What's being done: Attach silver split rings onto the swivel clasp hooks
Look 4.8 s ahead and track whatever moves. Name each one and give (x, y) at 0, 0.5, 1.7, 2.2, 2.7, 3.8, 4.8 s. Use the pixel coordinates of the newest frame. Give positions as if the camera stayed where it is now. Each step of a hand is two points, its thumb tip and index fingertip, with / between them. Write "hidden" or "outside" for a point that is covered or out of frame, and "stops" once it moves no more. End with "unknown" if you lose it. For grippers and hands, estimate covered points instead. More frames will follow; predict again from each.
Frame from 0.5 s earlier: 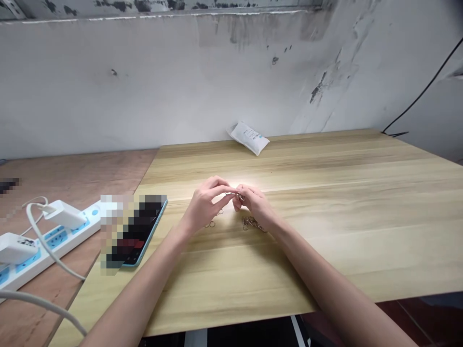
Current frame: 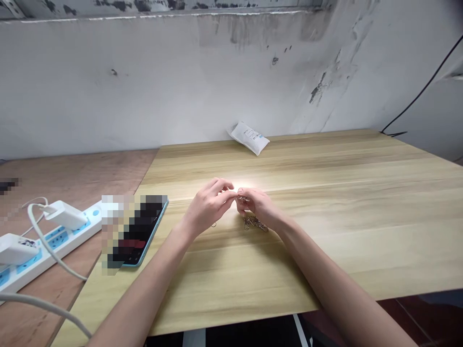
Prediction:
silver swivel clasp with ring: (239, 197) (226, 190) (229, 192) (229, 191) (231, 191) hidden hidden
left hand: (232, 196)/(239, 196) (220, 186)/(222, 188) (224, 188)/(226, 190) (225, 192)/(227, 194) (224, 193)/(225, 195) (222, 184)/(223, 189) (232, 194)/(236, 192)
right hand: (238, 192)/(242, 202) (236, 190)/(228, 198) (232, 196)/(232, 200) (234, 192)/(230, 194) (235, 193)/(232, 196) (259, 196)/(257, 199) (235, 196)/(235, 202)

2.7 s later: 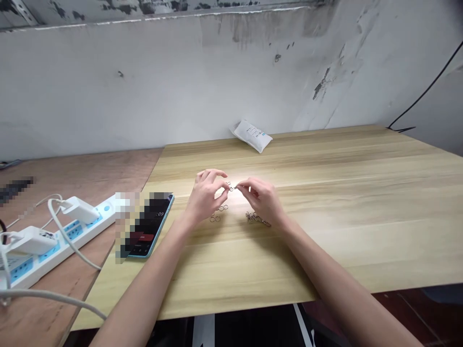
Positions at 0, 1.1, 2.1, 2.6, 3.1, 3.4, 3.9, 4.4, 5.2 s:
silver swivel clasp with ring: hidden (229, 186) (236, 189) stops
left hand: (227, 190)/(228, 192) (225, 182)/(226, 186) (235, 190)/(239, 188) (232, 192)/(235, 194) (233, 194)/(240, 193) (240, 195)/(243, 196) (241, 194)/(240, 197) (241, 194)/(240, 197) (232, 192)/(234, 194)
right hand: (238, 189)/(235, 192) (262, 193)/(259, 196) (238, 192)/(238, 198) (239, 194)/(237, 201) (241, 187)/(243, 198) (242, 190)/(239, 192) stops

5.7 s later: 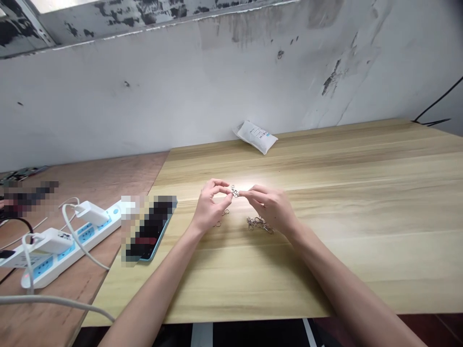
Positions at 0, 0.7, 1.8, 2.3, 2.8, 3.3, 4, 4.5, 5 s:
silver swivel clasp with ring: hidden hidden (234, 190) (230, 192) (234, 198) (236, 200) (236, 199) (231, 196) (223, 194)
left hand: (232, 194)/(232, 197) (234, 200)/(236, 203) (219, 206)/(223, 206) (216, 199)/(221, 195) (228, 198)/(232, 199) (229, 200)/(234, 201) (228, 200)/(234, 200) (226, 196)/(228, 198) (219, 191)/(221, 191)
right hand: (248, 194)/(238, 196) (243, 198)/(241, 200) (237, 191)/(237, 189) (232, 190)/(233, 193) (232, 197)/(236, 202) (235, 199)/(241, 202) (234, 199)/(245, 202) (230, 196)/(233, 202) (224, 199)/(227, 200)

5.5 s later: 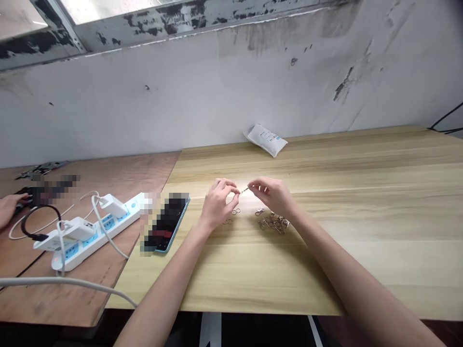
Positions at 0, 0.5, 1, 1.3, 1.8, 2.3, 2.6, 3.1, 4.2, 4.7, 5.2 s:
pile of silver split rings: (233, 215) (233, 215) (233, 215) (236, 211) (234, 206) stops
pile of swivel clasp hooks: (272, 221) (272, 221) (272, 221) (264, 230) (261, 214) (258, 202) (256, 201) stops
silver swivel clasp with ring: (244, 190) (241, 195) (256, 202) hidden hidden hidden hidden hidden hidden hidden hidden
left hand: (237, 194)/(239, 194) (227, 192)/(229, 194) (226, 206)/(230, 201) (244, 217)/(240, 197) (243, 197)/(244, 185) (239, 204)/(232, 185) (240, 208)/(236, 186) stops
right hand: (251, 188)/(248, 189) (246, 195)/(242, 198) (259, 203)/(253, 201) (250, 231)/(247, 207) (244, 199)/(241, 186) (253, 197)/(262, 176) (249, 213)/(255, 181) (248, 215)/(251, 185) (247, 216)/(247, 189) unknown

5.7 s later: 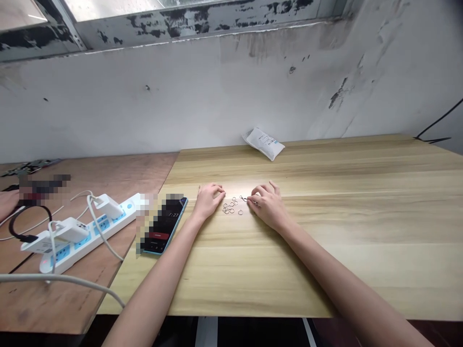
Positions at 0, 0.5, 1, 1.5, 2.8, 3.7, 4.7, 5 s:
silver swivel clasp with ring: (244, 199) (240, 196) (249, 187) (246, 191) (239, 195) stops
left hand: (224, 193)/(225, 196) (227, 190)/(229, 190) (226, 189)/(229, 191) (230, 192)/(230, 191) (236, 197)/(239, 191) (236, 192)/(237, 193) (239, 197)/(241, 199) (242, 198)/(242, 200)
right hand: (249, 199)/(248, 202) (243, 194)/(244, 199) (250, 186)/(252, 196) (247, 191)/(249, 200) (243, 194)/(243, 201) (245, 192)/(243, 198) (240, 195)/(240, 200) (241, 195)/(241, 198)

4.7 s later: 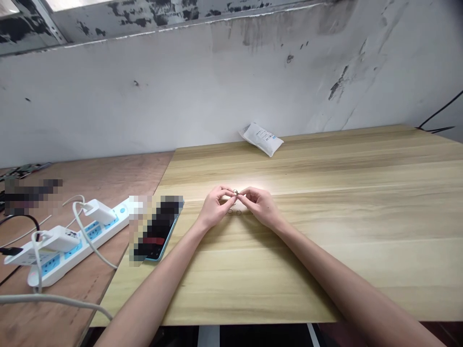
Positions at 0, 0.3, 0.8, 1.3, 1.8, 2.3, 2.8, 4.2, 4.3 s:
silver swivel clasp with ring: (237, 193) (238, 193) (237, 194) (237, 192) (238, 197) (237, 196) (237, 193) (245, 199) (244, 199)
right hand: (238, 196)/(238, 200) (238, 195)/(239, 199) (240, 197)/(240, 200) (243, 194)/(242, 195) (240, 199)/(240, 201) (239, 198)/(235, 201) (239, 195)/(237, 200) (249, 195)/(247, 196) (248, 195)/(248, 197)

